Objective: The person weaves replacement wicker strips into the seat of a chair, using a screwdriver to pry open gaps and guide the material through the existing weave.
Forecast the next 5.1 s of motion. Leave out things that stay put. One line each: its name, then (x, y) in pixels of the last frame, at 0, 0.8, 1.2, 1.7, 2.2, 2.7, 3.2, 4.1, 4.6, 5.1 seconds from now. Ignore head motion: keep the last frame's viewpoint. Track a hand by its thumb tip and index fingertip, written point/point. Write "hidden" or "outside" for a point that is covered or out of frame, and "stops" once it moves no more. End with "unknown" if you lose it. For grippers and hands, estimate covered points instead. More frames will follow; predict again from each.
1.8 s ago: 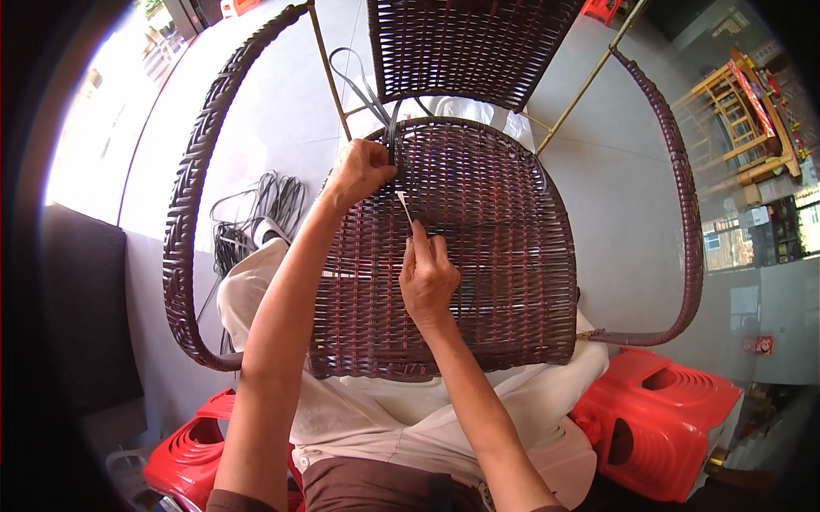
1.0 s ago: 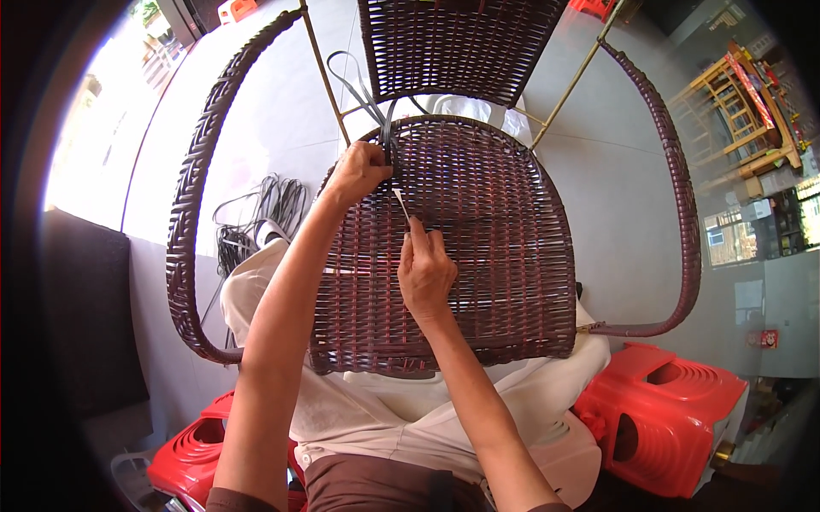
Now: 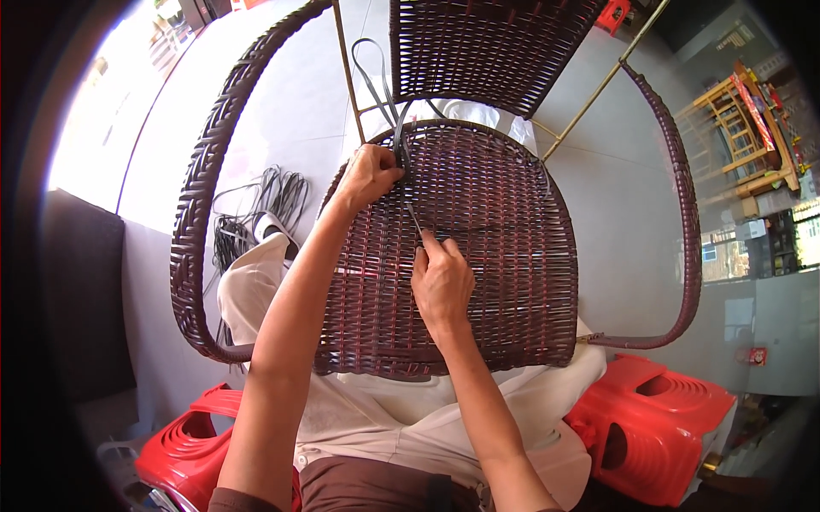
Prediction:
left hand: (398, 175)/(393, 174) (398, 173)/(392, 172) (397, 189)/(394, 177) (397, 191)/(389, 177) (399, 189)/(390, 176) (399, 190)/(391, 177) (401, 173)/(394, 170) (387, 233)/(392, 202) (384, 226)/(397, 194) (389, 180)/(386, 168)

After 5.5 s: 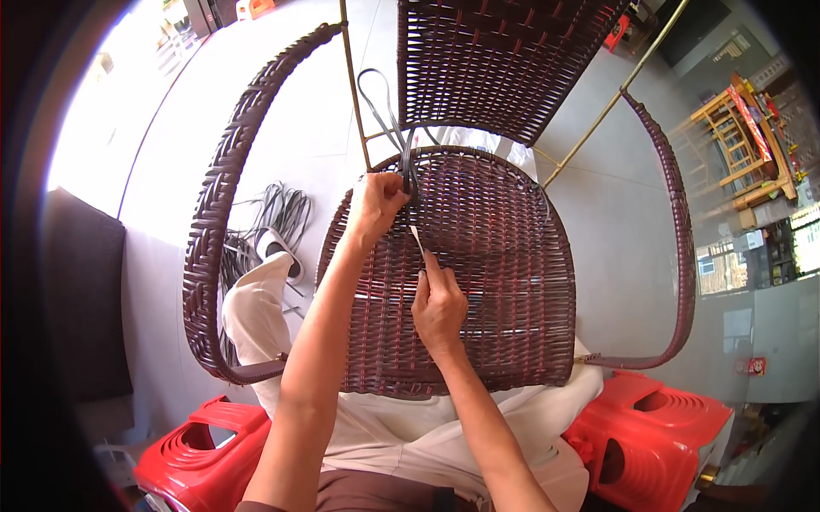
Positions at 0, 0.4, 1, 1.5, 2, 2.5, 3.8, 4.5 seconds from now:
yellow and black screwdriver: (422, 248) (422, 250) (426, 254) (421, 257) (418, 255) (419, 255) (422, 253) (427, 289)
left hand: (406, 195)/(403, 191) (406, 203)/(402, 200) (405, 202)/(401, 197) (406, 202)/(402, 196) (398, 198)/(398, 187) (394, 243)/(395, 229) (394, 255)/(393, 240) (413, 303)/(425, 297)
right hand: (427, 273)/(431, 252) (427, 272)/(430, 251) (429, 278)/(434, 255) (423, 279)/(428, 261) (420, 281)/(425, 257) (422, 280)/(427, 255) (425, 279)/(431, 256) (428, 313)/(435, 287)

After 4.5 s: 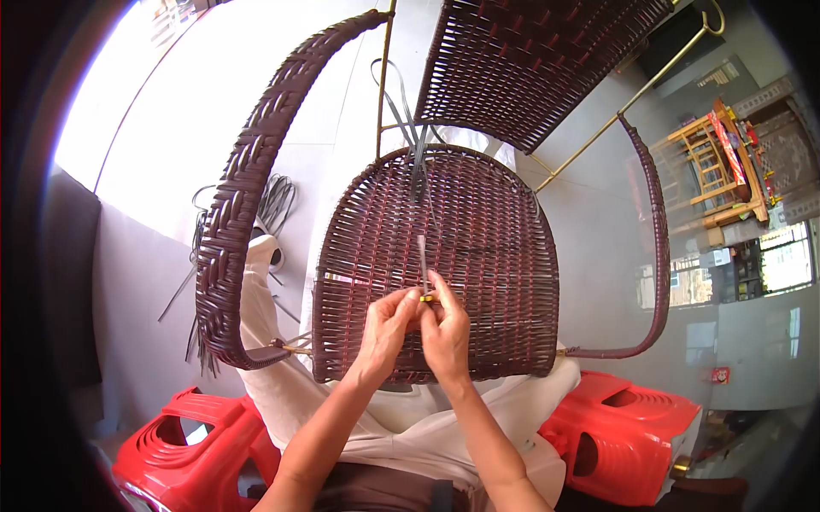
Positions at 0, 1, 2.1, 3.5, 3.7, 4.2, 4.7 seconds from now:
yellow and black screwdriver: (424, 279) (387, 268) (393, 266) stops
left hand: (412, 292)/(421, 287) (388, 281)/(397, 295) (396, 276)/(386, 288) (400, 273)/(395, 277) stops
right hand: (424, 302)/(431, 277) (421, 195)/(423, 195) (408, 192)/(411, 190) stops

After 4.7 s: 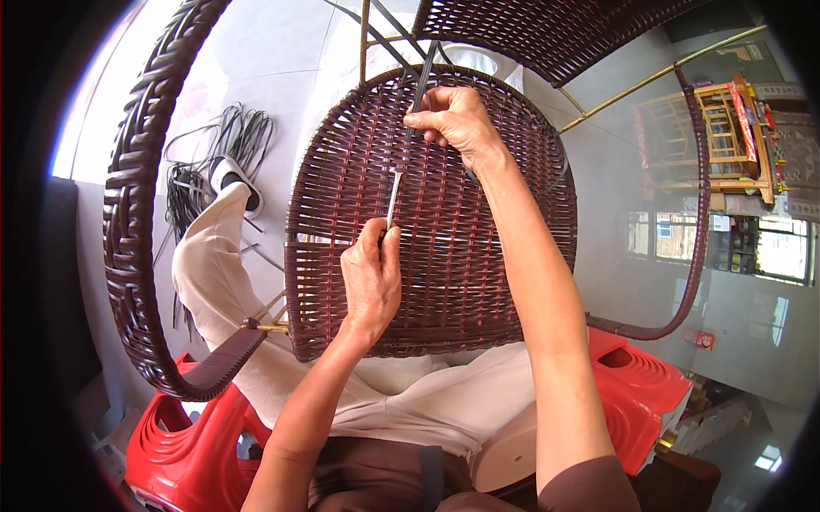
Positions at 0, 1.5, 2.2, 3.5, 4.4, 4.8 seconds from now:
right hand: (403, 121)/(410, 117) (405, 125)/(412, 119) (407, 129)/(412, 122) (407, 137)/(412, 131) (407, 126)/(413, 126) (405, 124)/(414, 126)

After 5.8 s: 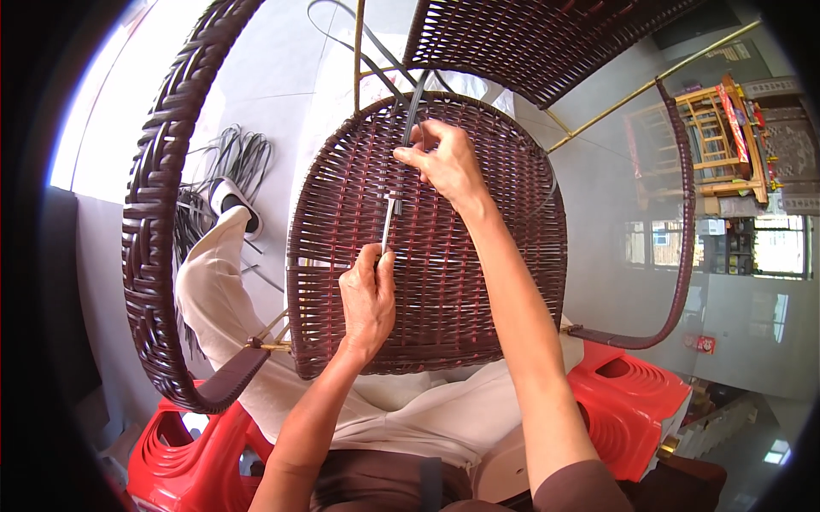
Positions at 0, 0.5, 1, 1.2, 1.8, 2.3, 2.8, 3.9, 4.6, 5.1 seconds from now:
yellow and black screwdriver: (386, 241) (381, 241) (383, 237) (379, 243) (420, 342) (524, 263) (535, 302) stops
long dark wicker strip: (410, 123) (404, 141) (405, 132) (405, 136) (400, 172) (401, 164) (411, 180) (402, 176) (400, 179) (423, 210)
left hand: (387, 254)/(383, 254) (385, 251)/(383, 254) (383, 247)/(382, 252) (378, 257)/(382, 267) (415, 366)/(422, 356) (396, 240)/(375, 239) (404, 292)/(392, 302) (396, 145)/(390, 144) (398, 133)/(394, 138) (346, 171)/(351, 182)
right hand: (400, 158)/(412, 147) (397, 205)/(401, 224) (394, 202)/(392, 217) (391, 226)/(391, 236) (414, 345)/(401, 347) (515, 274)/(527, 259) (463, 294)/(466, 280) (378, 345)/(368, 344) (393, 391)/(390, 385) (399, 404)/(397, 400)

